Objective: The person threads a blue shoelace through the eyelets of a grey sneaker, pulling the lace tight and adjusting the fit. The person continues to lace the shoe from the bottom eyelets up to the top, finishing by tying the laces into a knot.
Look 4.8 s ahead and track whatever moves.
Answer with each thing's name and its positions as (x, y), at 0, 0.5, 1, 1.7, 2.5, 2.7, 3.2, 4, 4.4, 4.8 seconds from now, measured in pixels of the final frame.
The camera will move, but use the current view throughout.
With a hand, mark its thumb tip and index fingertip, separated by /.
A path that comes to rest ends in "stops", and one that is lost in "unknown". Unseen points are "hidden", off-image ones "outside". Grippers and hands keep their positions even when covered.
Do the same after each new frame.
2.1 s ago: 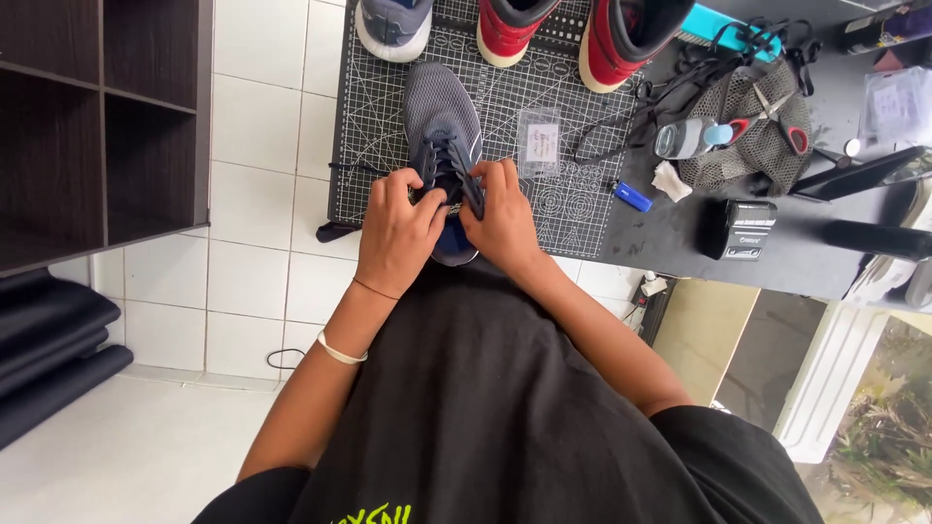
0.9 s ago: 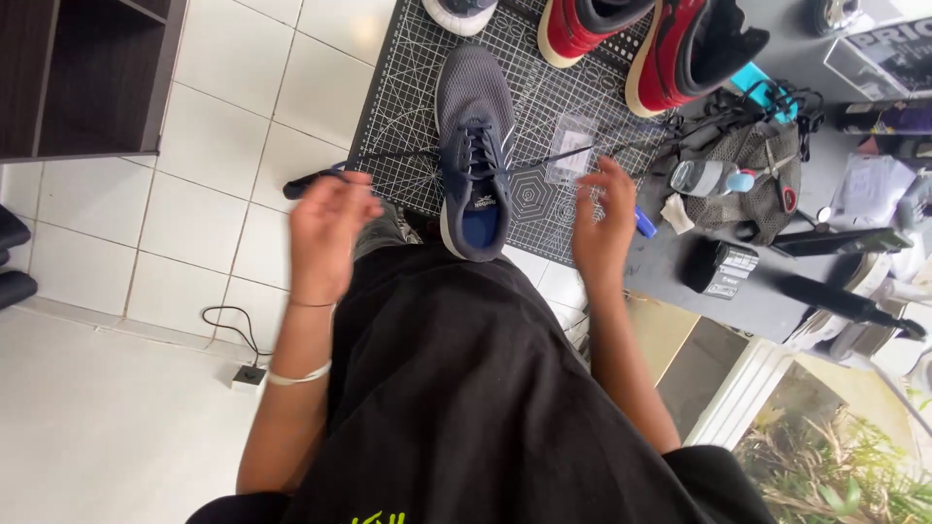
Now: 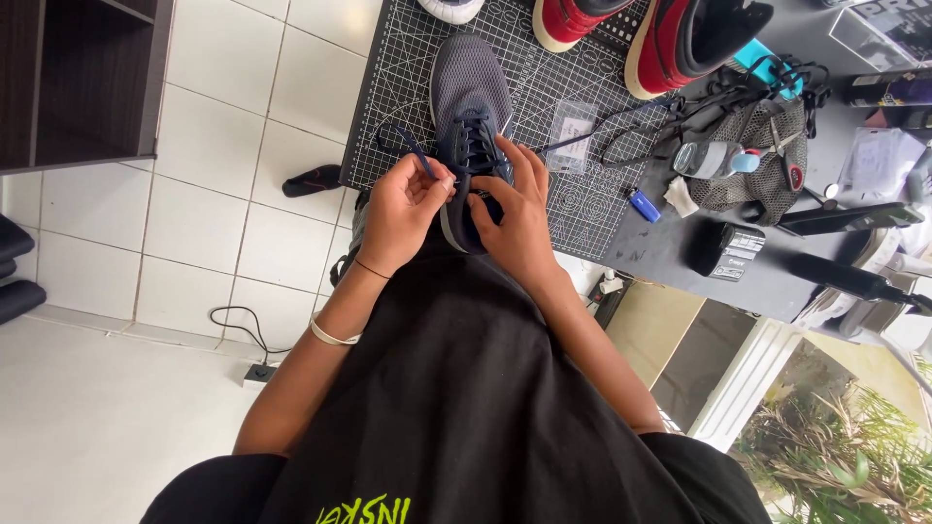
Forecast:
grey knit sneaker: (470, 143) (477, 145) (488, 145) (498, 145) (498, 145) (496, 149) (490, 146) (494, 147) (495, 147) (503, 144)
blue shoelace: (466, 148) (470, 149) (483, 150) (497, 161) (533, 205) (506, 172) (498, 156) (509, 150) (523, 171) (555, 169)
left hand: (447, 179)/(444, 179) (447, 172)/(447, 167) (475, 177)/(468, 168) (447, 163)/(436, 162) (498, 244)/(489, 243) (401, 212)/(404, 220) (457, 192)/(476, 185) (501, 201)/(501, 202) (499, 201)/(497, 200) (512, 200)/(507, 193)
right hand: (473, 196)/(470, 185) (470, 193)/(472, 180) (476, 190)/(480, 189) (556, 239)/(553, 227) (571, 270)/(552, 285) (532, 197)/(542, 175) (515, 191)/(529, 178) (509, 182)/(531, 179) (646, 180)/(620, 204) (826, 177)/(813, 195)

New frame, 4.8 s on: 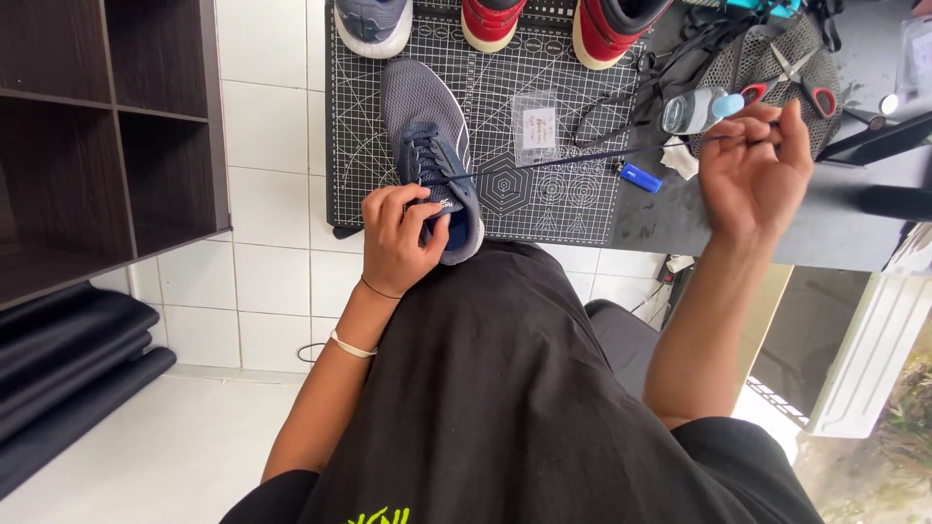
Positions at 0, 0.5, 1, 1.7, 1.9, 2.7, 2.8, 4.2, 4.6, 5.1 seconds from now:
blue shoelace: (488, 170) (445, 163) (446, 158) (438, 162) (437, 162) (430, 164) stops
left hand: (443, 212)/(435, 206) (454, 183)/(442, 188) (452, 184)/(446, 186) (451, 187)/(444, 188) (451, 188)/(444, 189) (450, 191)/(443, 192) (451, 191)/(443, 193) (452, 189)/(444, 185) (452, 190)/(444, 186) (442, 191)/(439, 193)
right hand: (787, 105)/(776, 130) (480, 174)/(471, 168) (472, 173)/(464, 168) (467, 180)/(457, 175) (466, 182)/(457, 172) (460, 184)/(456, 180) (460, 185)/(458, 181) (460, 182)/(461, 181) (457, 181)/(467, 185) (459, 181)/(458, 178)

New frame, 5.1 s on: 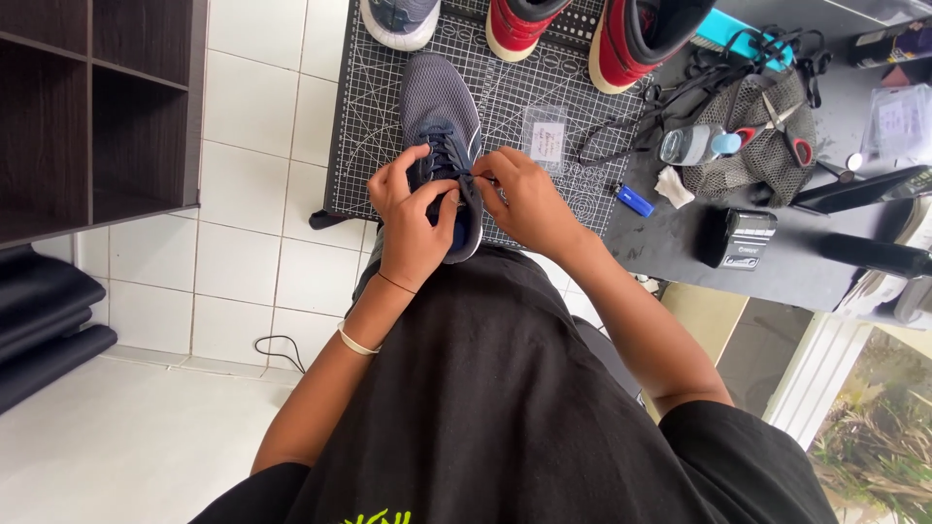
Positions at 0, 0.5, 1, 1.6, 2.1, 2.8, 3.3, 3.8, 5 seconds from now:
grey knit sneaker: (443, 157) (447, 156) (450, 157) (450, 158) (445, 166) (439, 178) (439, 178) (439, 178) (442, 167)
blue shoelace: (447, 160) (450, 161) (447, 160) (451, 224) (437, 162) (432, 222) (438, 192) (440, 191) (447, 186)
left hand: (458, 187)/(453, 189) (458, 188)/(456, 190) (447, 210)/(441, 210) (311, 347)/(322, 371) (388, 183)/(367, 152) (414, 217)/(422, 250) (387, 179)/(411, 190) (415, 183)/(422, 182) (396, 189)/(397, 223)
right hand: (476, 179)/(476, 177) (473, 184)/(476, 187) (468, 177)/(470, 175) (470, 205)/(484, 181) (483, 178)/(470, 192) (430, 279)/(456, 275) (475, 198)/(446, 197) (494, 181)/(479, 189) (485, 232)/(493, 196)

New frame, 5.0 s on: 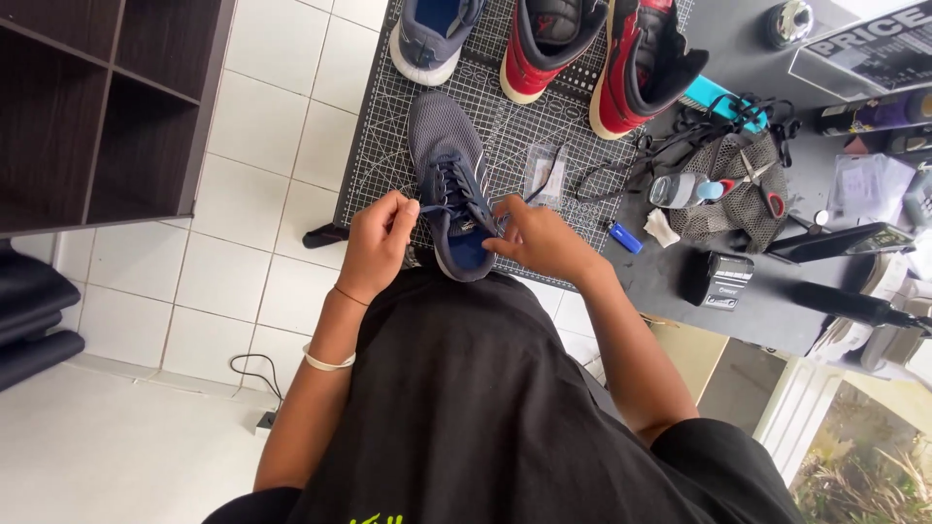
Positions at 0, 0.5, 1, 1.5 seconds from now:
blue shoelace: (459, 201) (463, 200) (459, 187) (455, 183)
left hand: (413, 198)/(409, 230) (407, 204)/(412, 218) (420, 171)/(435, 191) (449, 175)/(448, 166)
right hand: (490, 247)/(499, 215) (490, 235)/(502, 227) (489, 149)/(476, 167) (452, 177)/(442, 165)

